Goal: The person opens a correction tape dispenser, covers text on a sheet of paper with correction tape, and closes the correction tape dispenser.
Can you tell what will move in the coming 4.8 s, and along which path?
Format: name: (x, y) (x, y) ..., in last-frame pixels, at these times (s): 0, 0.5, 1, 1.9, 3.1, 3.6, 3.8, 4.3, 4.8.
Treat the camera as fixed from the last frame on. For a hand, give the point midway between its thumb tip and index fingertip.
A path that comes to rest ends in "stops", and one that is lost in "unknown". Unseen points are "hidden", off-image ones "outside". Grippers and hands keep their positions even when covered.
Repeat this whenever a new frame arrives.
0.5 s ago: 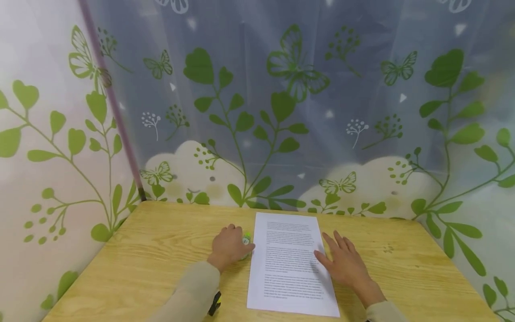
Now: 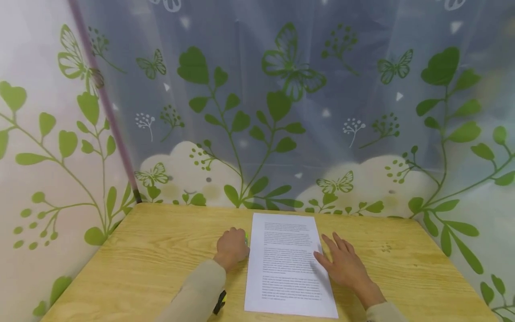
green correction tape dispenser: (245, 243) (244, 240) (243, 239) (258, 222) (283, 235) (281, 238) (282, 239) (282, 236) (292, 240)
left hand: (244, 242) (243, 242) (243, 241) (261, 215) (280, 228) (280, 230) (279, 229) (276, 226) (284, 232)
right hand: (316, 239) (316, 240) (316, 240) (312, 237) (308, 238) (310, 238) (311, 236) (309, 235) (309, 230)

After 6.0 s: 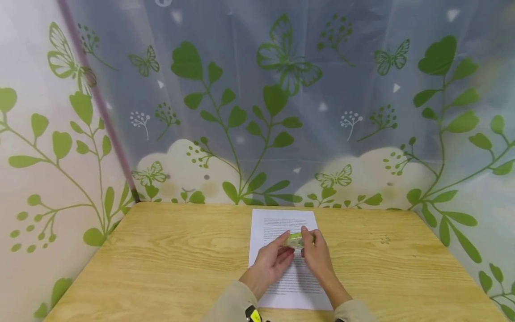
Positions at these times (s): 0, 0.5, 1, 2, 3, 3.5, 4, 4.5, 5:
green correction tape dispenser: (297, 240) (301, 237) (303, 240) (304, 245) (308, 244) (311, 247) (315, 249) (316, 250) (323, 241)
left hand: (286, 230) (280, 225) (289, 237) (291, 250) (278, 236) (259, 230) stops
right hand: (301, 228) (308, 227) (310, 229) (311, 233) (309, 233) (312, 235) (316, 237) (317, 238) (323, 229)

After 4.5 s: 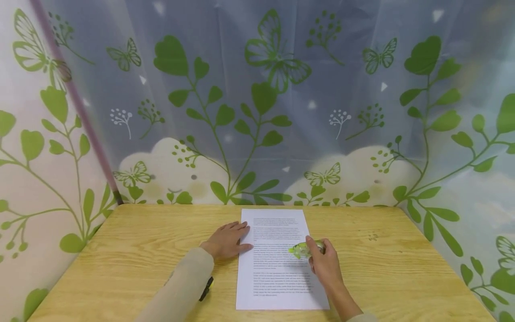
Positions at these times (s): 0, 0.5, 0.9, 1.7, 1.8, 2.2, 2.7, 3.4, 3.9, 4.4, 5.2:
green correction tape dispenser: (306, 250) (313, 240) (305, 233) (270, 234) stops
left hand: (251, 232) (251, 232) (251, 232) (251, 232) (251, 232) (252, 234) (253, 244) unknown
right hand: (307, 237) (313, 228) (307, 223) (270, 223) (270, 223) (267, 225) (267, 227) (264, 227) stops

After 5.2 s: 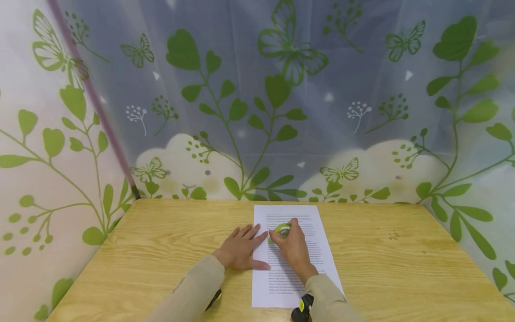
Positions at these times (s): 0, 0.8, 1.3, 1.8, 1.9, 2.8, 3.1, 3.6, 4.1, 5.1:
green correction tape dispenser: (281, 233) (285, 232) (289, 232) (293, 232) (294, 232) (300, 232) (300, 232) (301, 231) (304, 231) (312, 232)
right hand: (277, 226) (281, 226) (284, 226) (288, 227) (289, 227) (294, 227) (294, 226) (295, 227) (298, 227) (305, 227)

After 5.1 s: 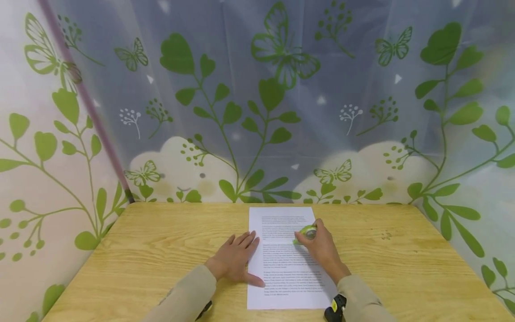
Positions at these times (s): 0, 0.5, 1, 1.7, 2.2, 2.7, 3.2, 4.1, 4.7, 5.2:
green correction tape dispenser: (307, 233) (311, 233) (315, 234) (320, 233) (323, 233) (325, 233) (338, 232) (277, 235) stops
right hand: (300, 228) (304, 228) (308, 228) (312, 228) (315, 229) (317, 229) (334, 220) (273, 227) stops

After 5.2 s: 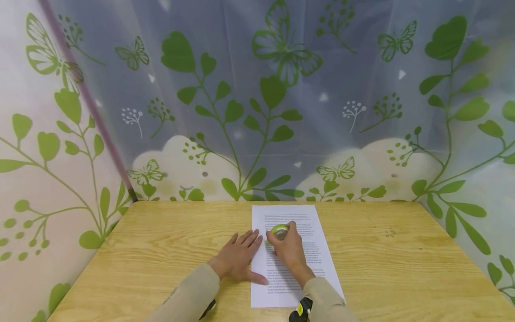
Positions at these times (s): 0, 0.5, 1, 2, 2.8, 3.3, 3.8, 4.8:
green correction tape dispenser: (278, 233) (282, 234) (285, 234) (293, 234) (299, 234) (303, 234) (305, 234) (312, 233)
right hand: (274, 227) (277, 227) (280, 228) (287, 228) (292, 229) (296, 229) (298, 229) (305, 228)

